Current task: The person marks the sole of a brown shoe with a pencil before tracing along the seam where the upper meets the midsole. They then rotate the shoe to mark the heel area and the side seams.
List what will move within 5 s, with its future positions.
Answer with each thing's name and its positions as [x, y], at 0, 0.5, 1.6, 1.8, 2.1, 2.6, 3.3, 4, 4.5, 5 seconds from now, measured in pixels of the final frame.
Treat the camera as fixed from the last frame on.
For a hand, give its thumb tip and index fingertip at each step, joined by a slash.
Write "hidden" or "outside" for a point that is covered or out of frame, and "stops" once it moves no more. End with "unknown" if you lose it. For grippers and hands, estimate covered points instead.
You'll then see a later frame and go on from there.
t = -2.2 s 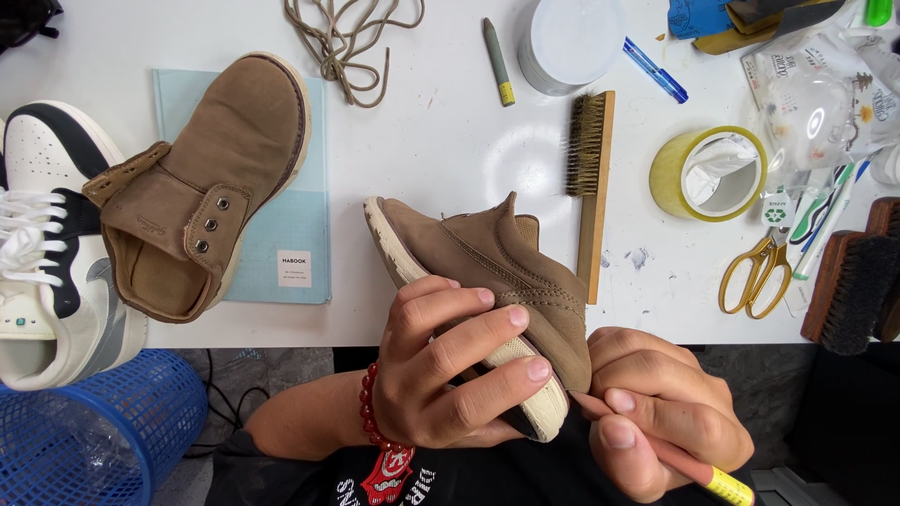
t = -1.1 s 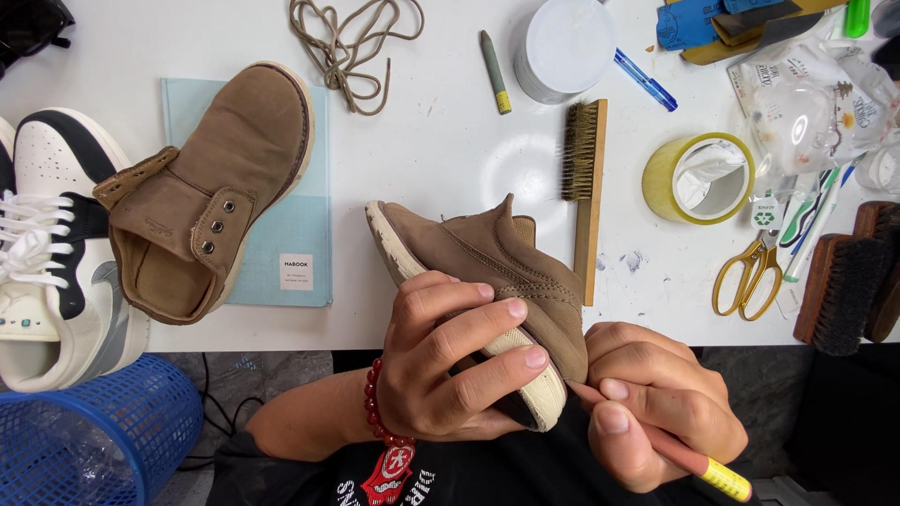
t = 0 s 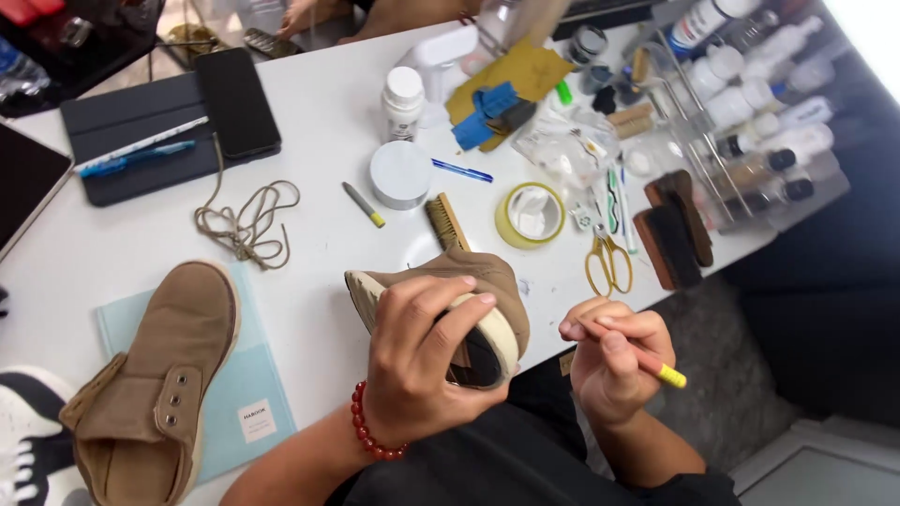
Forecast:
brown suede shoe: [457, 302] [469, 333] [500, 444] [490, 429] [420, 387] [431, 383] [474, 369] [438, 305] [454, 306] [410, 274]
red-brown pencil with yellow end: [633, 353] [630, 335] [490, 311] [448, 308] [278, 270] [304, 321] [436, 272] [569, 269] [575, 289] [570, 302]
left hand: [503, 363]/[486, 299] [489, 364]/[447, 305] [475, 476]/[485, 354] [465, 467]/[466, 351] [398, 440]/[362, 307] [418, 443]/[377, 323] [473, 411]/[450, 302] [475, 341]/[443, 274] [488, 353]/[446, 279] [487, 313]/[438, 273]
right hand: [614, 335]/[609, 324] [609, 321]/[600, 302] [507, 317]/[498, 291] [562, 328]/[553, 291] [669, 277]/[708, 229] [702, 253]/[740, 218] [503, 309]/[485, 247] [579, 312]/[558, 273] [602, 292]/[537, 288] [509, 287]/[527, 279]

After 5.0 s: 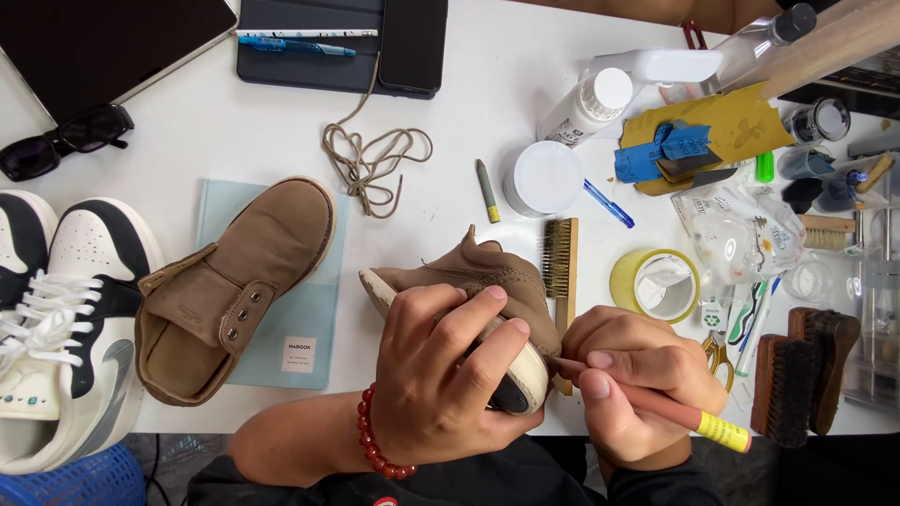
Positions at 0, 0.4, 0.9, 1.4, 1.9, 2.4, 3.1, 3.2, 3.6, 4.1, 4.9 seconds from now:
brown suede shoe: [481, 312] [476, 309] [476, 305] [477, 306] [475, 307] [476, 307] [475, 304] [482, 309] [471, 313] [453, 309] [423, 298]
red-brown pencil with yellow end: [651, 402] [643, 405] [642, 402] [645, 405] [648, 402] [646, 379] [643, 368] [679, 368] [594, 430] outside hidden
left hand: [544, 375]/[520, 327] [552, 373]/[521, 331] [554, 373]/[521, 334] [555, 374]/[521, 335] [556, 378]/[520, 337] [546, 381]/[521, 339] [545, 377]/[522, 331] [537, 372]/[513, 321] [506, 354]/[467, 283] [479, 335]/[433, 258] [433, 348]/[392, 210]
right hand: [585, 361]/[607, 359] [573, 354]/[596, 356] [573, 354]/[596, 356] [573, 356]/[598, 360] [575, 354]/[601, 361] [578, 356]/[598, 362] [588, 341]/[599, 346] [656, 353]/[642, 341] outside outside outside

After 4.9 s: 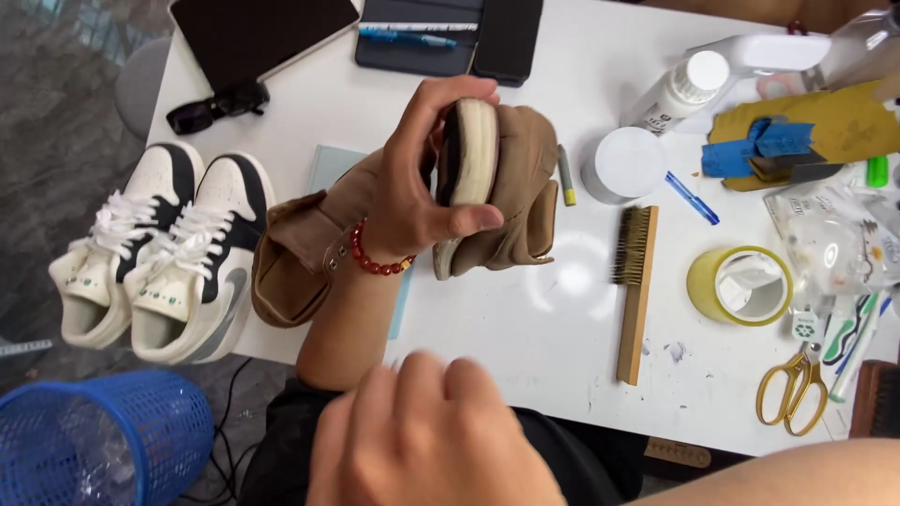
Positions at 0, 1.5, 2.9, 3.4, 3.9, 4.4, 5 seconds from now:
brown suede shoe: [495, 183] [542, 210] [539, 206] stops
red-brown pencil with yellow end: hidden [659, 258] [657, 265] [660, 268] [664, 295] [653, 295] [650, 294]
left hand: [498, 226]/[480, 105] [570, 257]/[547, 163] [570, 266]/[544, 167] [569, 265]/[542, 167] [583, 261]/[530, 175] stops
right hand: [435, 348]/[444, 342] [619, 245]/[629, 250] [612, 252]/[620, 248] [614, 250]/[625, 248] [617, 270]/[640, 259] [611, 268]/[633, 258] [606, 265]/[631, 256]

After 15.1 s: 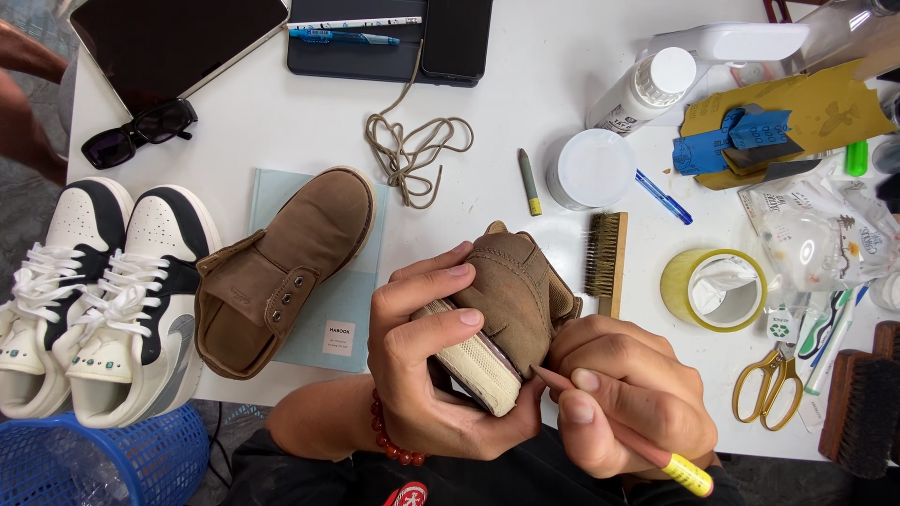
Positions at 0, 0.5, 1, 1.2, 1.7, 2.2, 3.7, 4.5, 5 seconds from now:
red-brown pencil with yellow end: [623, 427] [620, 431] [627, 429] [630, 424] [652, 389] [639, 383] stops
left hand: [546, 371]/[467, 314] [544, 369]/[467, 315] [549, 374]/[469, 318] [546, 376]/[469, 317] [543, 375]/[472, 312] [538, 374]/[484, 306] [531, 373]/[482, 300] stops
right hand: [567, 386]/[599, 381] [568, 389]/[599, 383] [574, 391]/[602, 387] [574, 388]/[602, 383] [602, 375]/[604, 372] [586, 371]/[594, 371] [583, 370]/[591, 364] stops

